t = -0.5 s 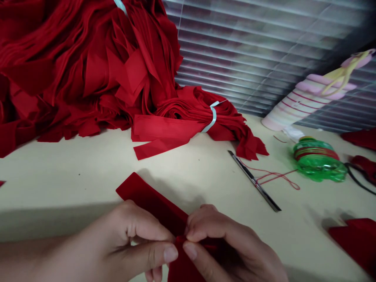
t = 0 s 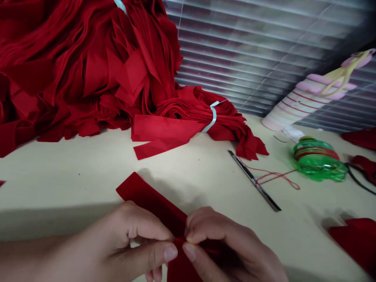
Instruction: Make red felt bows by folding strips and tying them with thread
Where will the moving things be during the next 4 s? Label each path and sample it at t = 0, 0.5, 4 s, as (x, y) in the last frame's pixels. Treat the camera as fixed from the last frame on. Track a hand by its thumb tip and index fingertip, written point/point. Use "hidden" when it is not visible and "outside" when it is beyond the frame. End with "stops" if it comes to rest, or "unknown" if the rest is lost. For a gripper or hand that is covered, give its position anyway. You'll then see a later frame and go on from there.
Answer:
red felt strip: (173, 231) (175, 234) (132, 214)
left hand: (175, 245)/outside (173, 256)/outside unknown
right hand: (188, 242)/(193, 245) (187, 242)/(191, 246) (189, 215)/(184, 218)

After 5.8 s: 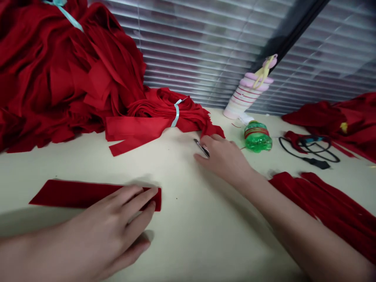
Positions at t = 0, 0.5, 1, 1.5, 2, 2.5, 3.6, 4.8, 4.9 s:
slim metal craft knife: (204, 150) (201, 157) (245, 101) (181, 153) (193, 170) (206, 182) (208, 181) (207, 168) (207, 168)
left hand: (150, 239)/(162, 205) (151, 243)/(158, 221) (149, 245)/(162, 211) (149, 243)/(160, 213) (145, 247)/(158, 216) (145, 247)/(159, 216) unknown
right hand: (198, 152)/(201, 148) (201, 155)/(205, 159) (251, 110)/(228, 114) (176, 163)/(174, 165) (175, 185)/(182, 183) (171, 195)/(184, 193) (168, 201)/(170, 202) (166, 185)/(172, 184) (167, 183)/(173, 183)

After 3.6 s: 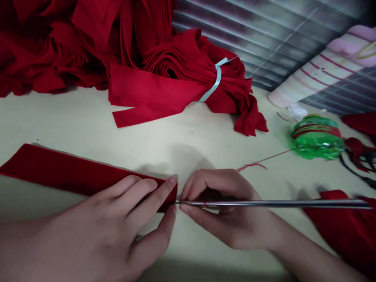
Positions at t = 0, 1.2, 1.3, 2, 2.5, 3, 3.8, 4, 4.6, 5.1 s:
red felt strip: hidden hidden (88, 177) (87, 177) (87, 177) (90, 177) (128, 197) (91, 195) (20, 170) (11, 153)
slim metal craft knife: (273, 204) (267, 176) (267, 177) (255, 252) (244, 258) (298, 144) (240, 150) stops
right hand: (188, 207)/(191, 210) (187, 182)/(196, 184) (189, 180)/(198, 183) (191, 212)/(197, 221) (189, 222)/(195, 230) (217, 155)/(231, 148) (271, 161)/(269, 149) (191, 182)/(193, 184) (4, 174)/(24, 166) outside/(0, 169)

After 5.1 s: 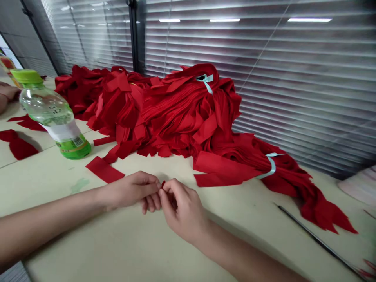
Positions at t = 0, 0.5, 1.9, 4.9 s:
red felt strip: (166, 190) (172, 197) (173, 211) (190, 213)
left hand: (165, 185)/(161, 202) (163, 187)/(163, 198) (165, 184)/(166, 188) unknown
right hand: (163, 193)/(165, 198) (160, 194)/(163, 200) (165, 183)/(168, 191) (224, 241)/(221, 236)

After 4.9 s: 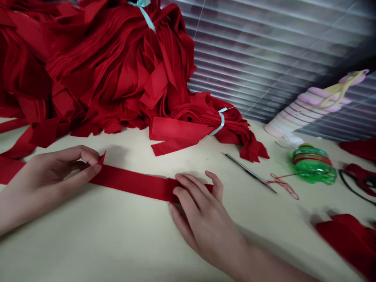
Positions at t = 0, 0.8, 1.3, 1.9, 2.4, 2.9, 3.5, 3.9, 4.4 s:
red felt strip: (147, 186) (146, 186) (151, 187) (171, 189) (167, 186) stops
right hand: (175, 202)/(174, 197) (179, 202)/(170, 197) (175, 205)/(169, 200) (177, 212)/(171, 208) (179, 210)/(171, 191) (179, 213)/(167, 200) (178, 214)/(166, 197) (178, 213)/(168, 197) (180, 212)/(171, 199)

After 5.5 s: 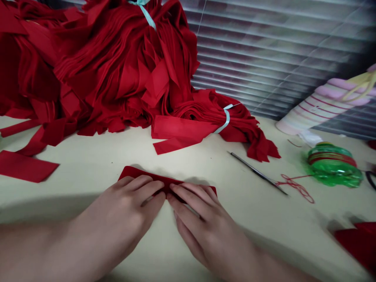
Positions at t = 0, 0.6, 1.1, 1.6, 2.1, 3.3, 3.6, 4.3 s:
left hand: (155, 208)/(166, 200) (126, 193)/(146, 186) (122, 194)/(140, 189) (150, 226)/(156, 185) (155, 226)/(157, 184) (173, 232)/(172, 198) stops
right hand: (179, 213)/(166, 197) (179, 214)/(166, 200) (178, 213)/(166, 200) (179, 214)/(166, 198) (178, 214)/(166, 198) (198, 207)/(189, 207) (237, 233)/(215, 219) (219, 224)/(209, 206)

